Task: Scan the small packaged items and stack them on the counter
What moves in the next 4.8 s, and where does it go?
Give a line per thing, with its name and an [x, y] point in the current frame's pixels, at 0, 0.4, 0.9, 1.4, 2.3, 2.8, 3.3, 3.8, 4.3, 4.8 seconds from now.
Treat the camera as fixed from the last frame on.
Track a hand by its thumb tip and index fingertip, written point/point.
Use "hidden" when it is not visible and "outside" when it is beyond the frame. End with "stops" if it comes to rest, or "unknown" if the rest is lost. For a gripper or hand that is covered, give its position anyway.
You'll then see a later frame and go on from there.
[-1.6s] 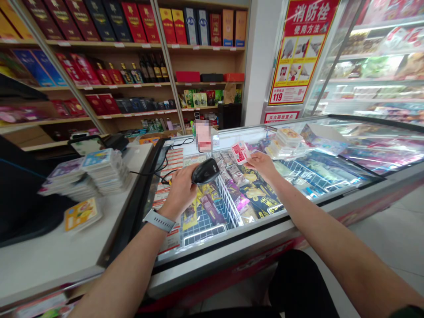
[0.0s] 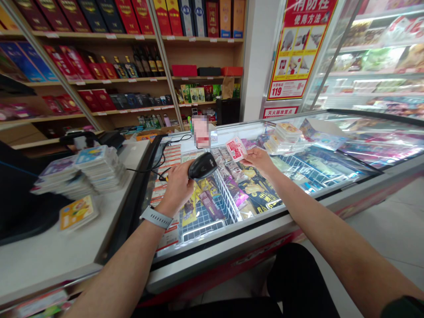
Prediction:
small red-label packet: [236, 149] [236, 149] [236, 150] [236, 150] [236, 149] [223, 145] hidden hidden hidden [103, 205]
right hand: [240, 156]/[244, 155] [240, 156]/[243, 156] [240, 156]/[243, 156] [240, 156]/[243, 156] [241, 156]/[243, 155] [229, 152]/[232, 151] [109, 192]/[109, 194] [86, 215]/[92, 221] [86, 212]/[89, 213] [190, 163]/[187, 161]

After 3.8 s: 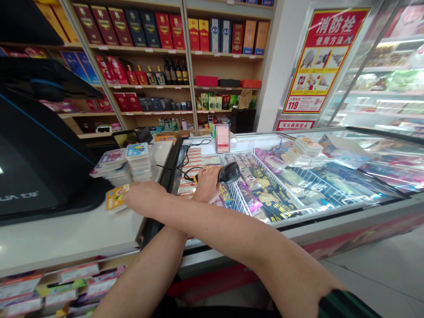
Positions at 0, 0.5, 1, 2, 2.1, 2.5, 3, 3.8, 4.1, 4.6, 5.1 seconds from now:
small purple-label packet: hidden hidden hidden [266, 161] [262, 161] [261, 167] [255, 172] [250, 171] [250, 173] [251, 171] [251, 166]
right hand: [132, 199]/[134, 205] [136, 197]/[135, 198] [223, 166]/[219, 164] [268, 166]/[271, 163] [266, 166]/[266, 163] [261, 171]/[262, 162] [260, 167]/[259, 162] [257, 179]/[252, 166] [256, 180]/[252, 165] [256, 180]/[256, 168] [259, 174]/[256, 161]

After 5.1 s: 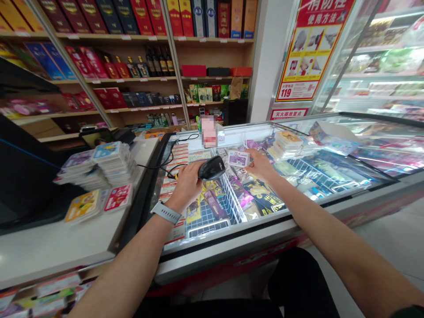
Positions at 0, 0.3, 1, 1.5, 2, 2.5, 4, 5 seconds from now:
small purple-label packet: [238, 159] [236, 161] [239, 159] [239, 152] [233, 150] stops
right hand: [247, 168]/[244, 154] [246, 162]/[243, 156] [246, 159]/[246, 159] [245, 156]/[249, 156] [238, 155]/[243, 157] stops

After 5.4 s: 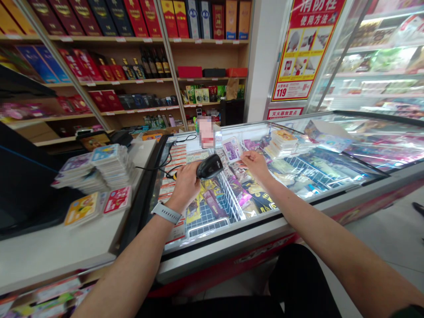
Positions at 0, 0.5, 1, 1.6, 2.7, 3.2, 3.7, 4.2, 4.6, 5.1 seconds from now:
black handheld barcode scanner: [209, 167] [210, 167] [209, 166] [210, 168] [214, 164] [214, 165] [220, 168] stops
small purple-label packet: [233, 150] [233, 150] [232, 150] [232, 151] hidden [225, 137] [149, 167] [135, 179] [123, 189] [110, 201]
left hand: [196, 178]/[204, 164] [196, 177]/[205, 163] [196, 178]/[204, 163] [196, 177]/[205, 163] [203, 178]/[208, 158] [204, 177]/[207, 161] [206, 173]/[212, 165] [208, 180]/[213, 166] stops

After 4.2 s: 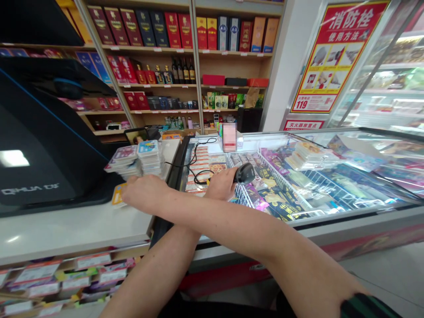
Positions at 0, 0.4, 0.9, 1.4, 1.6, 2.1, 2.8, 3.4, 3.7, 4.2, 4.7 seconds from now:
small purple-label packet: [173, 172] [162, 180] [148, 188] stops
small yellow-label packet: [309, 148] [309, 148] [309, 148] [309, 148] [309, 148] [309, 148] [309, 147] [304, 143] [285, 149] [265, 155] [262, 159]
right hand: [134, 192]/[133, 196] [139, 198]/[138, 203] [167, 191]/[166, 192] [231, 165]/[226, 163] [252, 159]/[247, 157] [291, 157]/[289, 153] [303, 156]/[307, 148] [300, 157]/[301, 148] [288, 157]/[286, 149] [274, 153]/[270, 155] unknown

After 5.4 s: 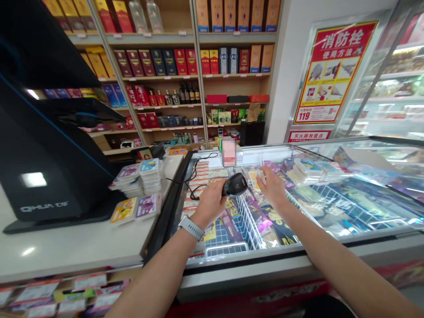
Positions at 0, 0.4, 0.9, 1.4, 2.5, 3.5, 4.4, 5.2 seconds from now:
right hand: [259, 177]/[259, 169] [260, 183]/[259, 167] [262, 181]/[260, 175] stops

